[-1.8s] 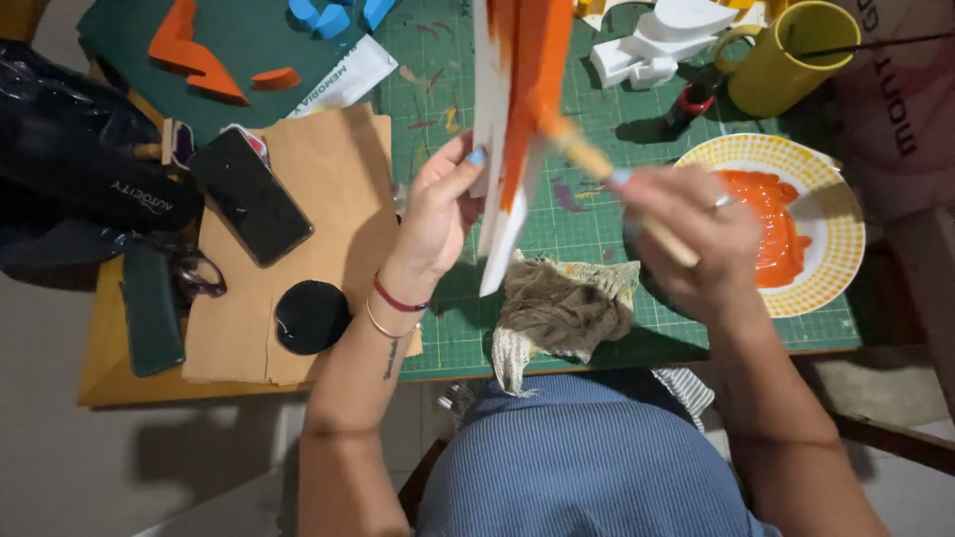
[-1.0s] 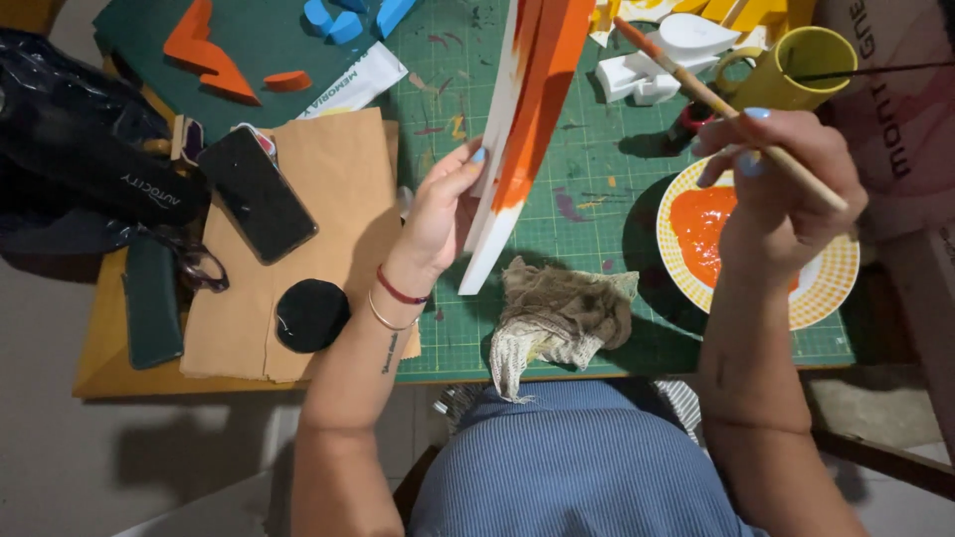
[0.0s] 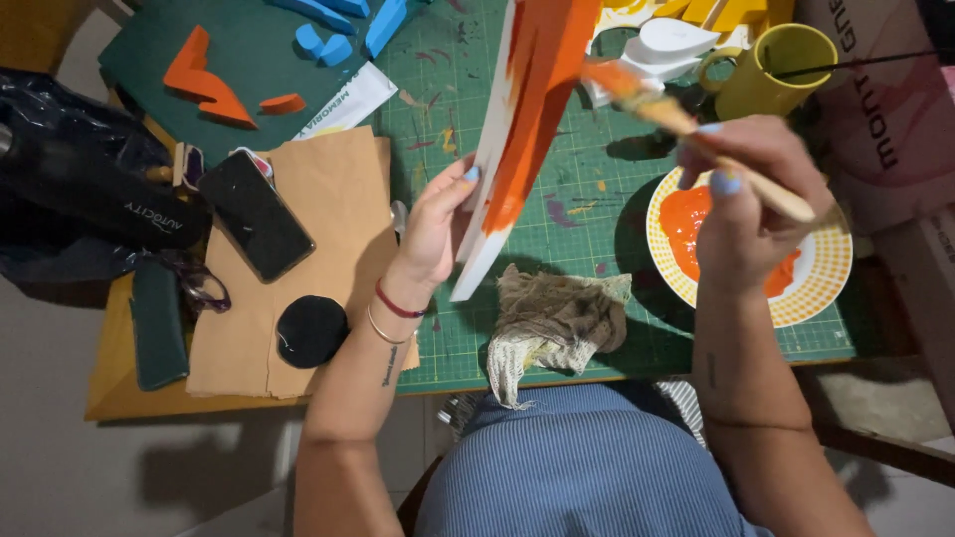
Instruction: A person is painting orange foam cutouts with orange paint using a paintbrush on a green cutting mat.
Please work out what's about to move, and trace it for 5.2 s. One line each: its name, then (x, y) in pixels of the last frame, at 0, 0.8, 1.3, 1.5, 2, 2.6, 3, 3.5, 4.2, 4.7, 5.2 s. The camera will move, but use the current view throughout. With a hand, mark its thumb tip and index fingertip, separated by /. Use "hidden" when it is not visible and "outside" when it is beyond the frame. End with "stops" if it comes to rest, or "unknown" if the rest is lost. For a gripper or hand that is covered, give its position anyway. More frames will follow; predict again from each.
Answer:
large orange and white foam cutout: (533, 90) (453, 85) (491, 74) (470, 72) (494, 62) (520, 74) (531, 70) (569, 61) (563, 72) (554, 73) (555, 72)
wide wooden-handled paintbrush: (692, 131) (563, 209) (609, 178) (650, 147) (719, 148) (759, 247) (813, 218) (738, 136) (687, 133) (680, 145) (637, 154)
left hand: (475, 176)/(496, 151) (435, 152)/(442, 121) (451, 165)/(456, 120) (448, 159)/(444, 114) (460, 167)/(447, 116) (478, 176)/(471, 127) (478, 178)/(473, 130) (484, 180)/(473, 139) (480, 174)/(471, 145) (473, 169)/(471, 141) (472, 165)/(472, 141)
right hand: (725, 167)/(705, 140) (576, 240)/(565, 210) (620, 188)/(603, 174) (681, 170)/(667, 150) (753, 179)/(760, 165) (760, 248)/(764, 245) (832, 214)/(832, 215) (776, 142)/(766, 120) (709, 145)/(689, 131) (683, 167)/(670, 149) (633, 181)/(624, 166)

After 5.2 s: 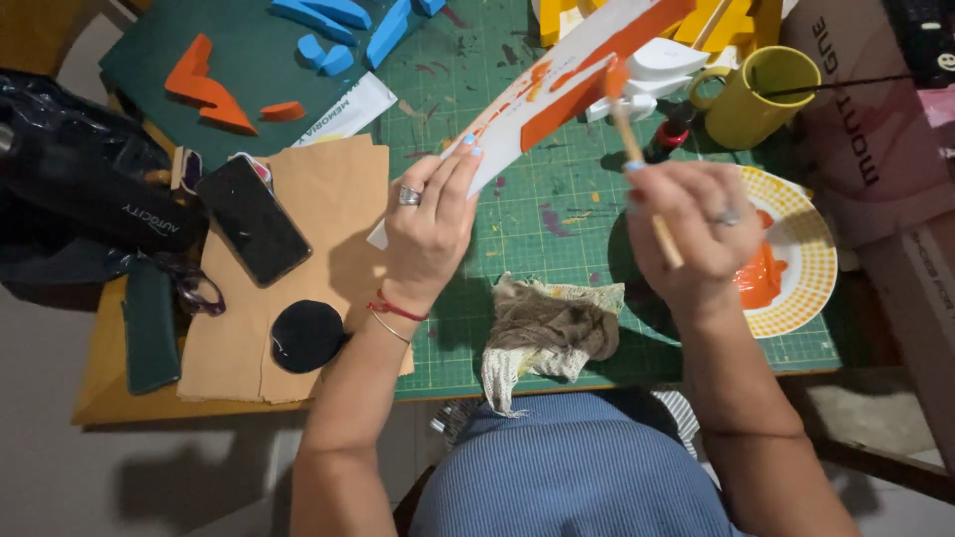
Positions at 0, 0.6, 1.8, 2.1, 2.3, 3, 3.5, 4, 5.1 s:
large orange and white foam cutout: (560, 85) (553, 69) (613, 79) (596, 70) (624, 81) (624, 120) (615, 112) (517, 54) (584, 100)
wide wooden-handled paintbrush: (639, 164) (654, 183) (649, 206) (620, 230) (755, 224) (758, 195) (745, 199) (730, 191) (682, 123)
left hand: (476, 173)/(478, 150) (465, 172)/(456, 140) (478, 187)/(465, 151) (469, 186)/(453, 147) (464, 180)/(460, 151) (445, 177)/(458, 153) (447, 170)/(456, 149) (452, 171)/(438, 137) (509, 204)/(495, 164)
right hand: (635, 189)/(626, 175) (677, 223)/(649, 205) (640, 268)/(650, 231) (627, 288)/(621, 259) (812, 278)/(812, 242) (798, 221)/(773, 187) (793, 228)/(760, 197) (772, 250)/(750, 212) (647, 185)/(669, 136)

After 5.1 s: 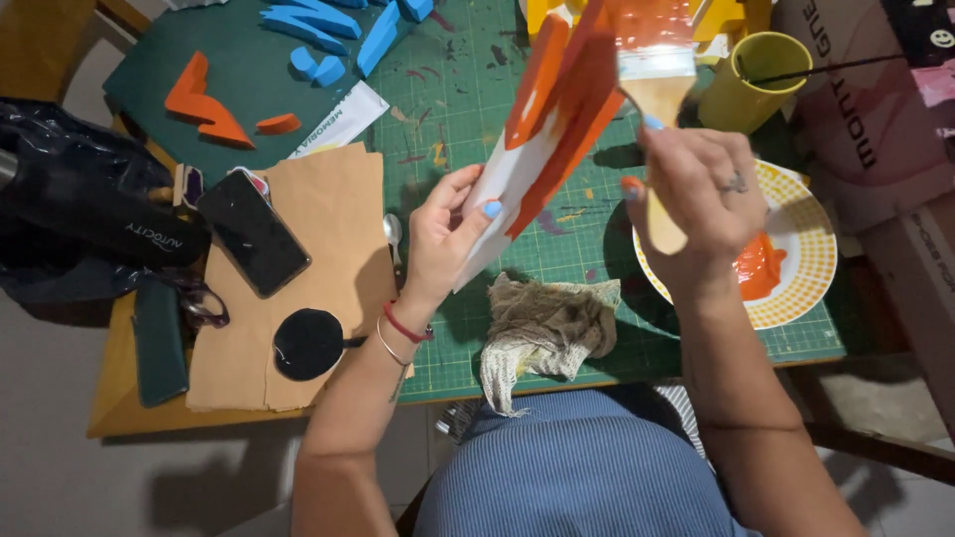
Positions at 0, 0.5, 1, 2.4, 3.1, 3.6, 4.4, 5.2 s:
large orange and white foam cutout: (567, 97) (571, 101) (577, 99) (545, 81) (517, 86) (519, 82) (516, 89) (507, 89)
wide wooden-handled paintbrush: (657, 116) (664, 116) (689, 115) (545, 229) (593, 168) (536, 208) (626, 159) (609, 171)
left hand: (498, 205)/(483, 166) (497, 204)/(485, 168) (494, 208)/(484, 168) (488, 198)/(469, 162) (479, 187)/(470, 151) (497, 202)/(480, 150) (488, 199)/(478, 150) (487, 198)/(471, 148)
right hand: (625, 181)/(645, 131) (632, 170)/(646, 129) (671, 165)/(676, 120) (539, 264)/(539, 230) (590, 214)/(585, 179) (527, 243)/(529, 222) (655, 169)/(643, 145) (625, 176)/(611, 154)

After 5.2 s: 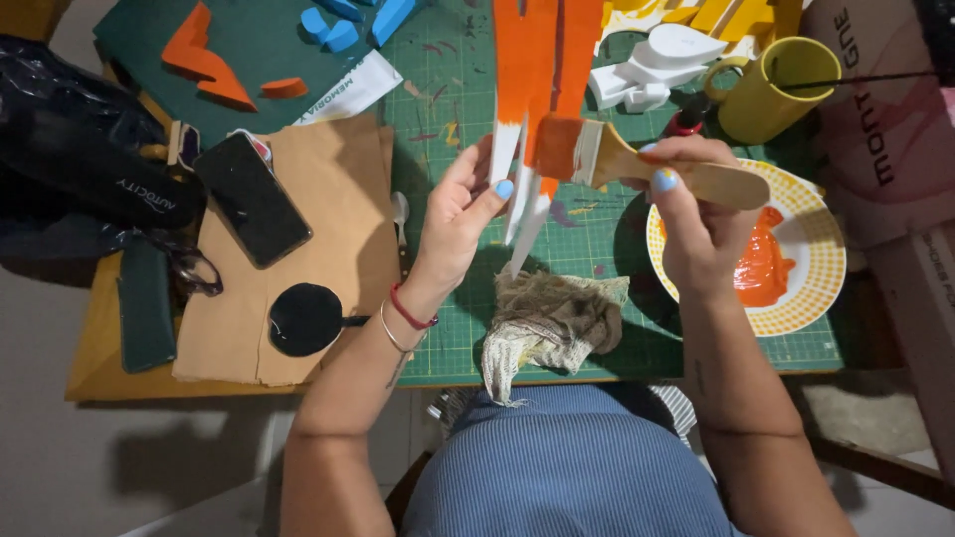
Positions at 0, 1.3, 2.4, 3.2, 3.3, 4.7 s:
large orange and white foam cutout: (540, 72) (531, 70) (651, 138) (619, 158) (612, 155) (583, 182)
wide wooden-handled paintbrush: (645, 167) (621, 186) (768, 152) (912, 159) (831, 161) (947, 146)
left hand: (509, 184)/(496, 131) (500, 180)/(484, 128) (498, 225)/(525, 182) (476, 222)/(511, 181) (467, 223)/(502, 179) (440, 224)/(477, 191)
right hand: (662, 173)/(648, 149) (619, 192)/(614, 188) (781, 149)/(759, 140) outside (869, 147)/(849, 145) outside

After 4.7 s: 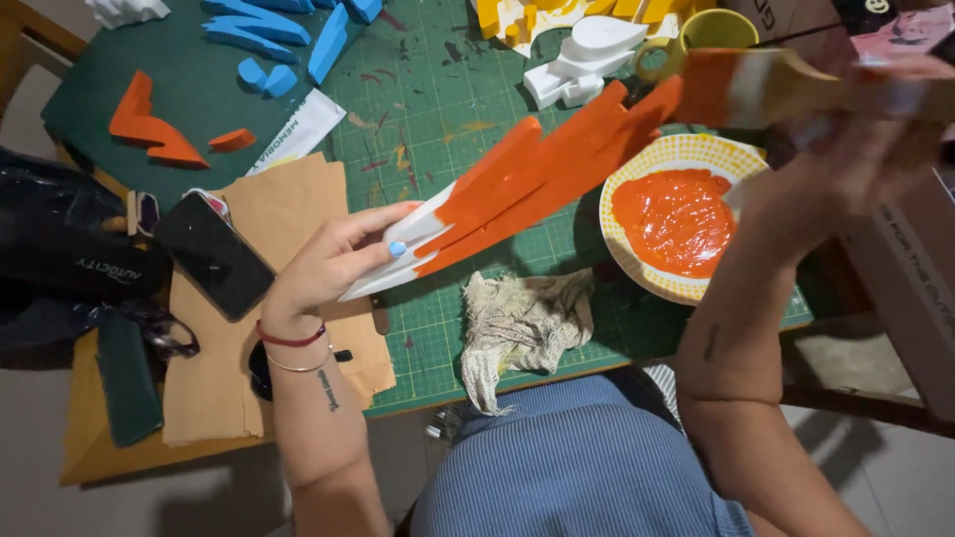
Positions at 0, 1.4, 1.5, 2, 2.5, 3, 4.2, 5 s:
large orange and white foam cutout: (522, 182) (396, 74) (407, 61) (447, 72) (458, 69) (469, 56) (502, 41) (498, 50)
wide wooden-handled paintbrush: (836, 94) (698, 120) (679, 128) (584, 163) (522, 154) (538, 142) (544, 188) (595, 163)
left hand: (390, 247)/(422, 209) (420, 179)/(405, 137) (436, 179)/(418, 137) (468, 172)/(447, 128) (489, 180)/(453, 130) (493, 186)/(459, 136) (453, 170)/(421, 144) (424, 165)/(405, 141)
right hand: (906, 94)/(872, 81) (728, 137)/(732, 112) (705, 143)/(703, 121) (597, 195)/(588, 172) (527, 200)/(517, 154) (540, 199)/(537, 144) (559, 240)/(551, 198) (615, 206)/(615, 164)

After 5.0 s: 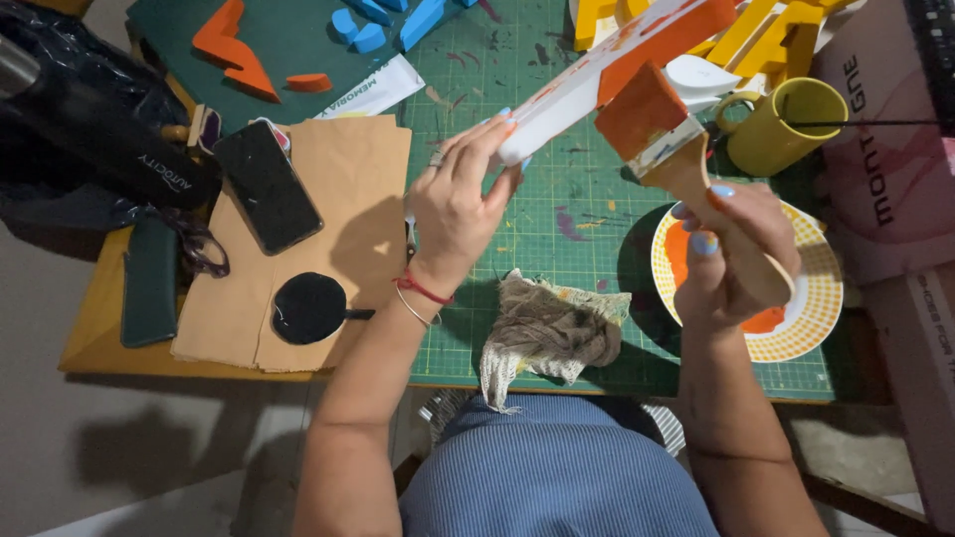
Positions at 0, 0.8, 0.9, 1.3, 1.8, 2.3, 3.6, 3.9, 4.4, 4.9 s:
large orange and white foam cutout: (624, 63) (616, 65) (613, 66) (624, 66) (632, 66) (627, 63) (626, 68) (626, 69) (616, 66) (606, 70)
wide wooden-handled paintbrush: (697, 191) (680, 196) (687, 200) (630, 193) (626, 188) (633, 184) (596, 219) (595, 210) (585, 211) (632, 214)
left hand: (513, 154)/(508, 125) (509, 155)/(503, 123) (508, 153)/(503, 125) (531, 165)/(514, 128) (527, 162)/(514, 131) (530, 163)/(515, 134) (525, 164)/(511, 137) (522, 164)/(509, 137) (525, 167)/(507, 135) (517, 157)/(501, 129)
right hand: (707, 237)/(715, 197) (684, 234)/(680, 209) (697, 235)/(691, 211) (620, 238)/(630, 198) (621, 226)/(624, 193) (609, 225)/(626, 197) (593, 257)/(594, 226) (593, 242)/(592, 216) (582, 244)/(582, 219) (623, 259)/(629, 221)

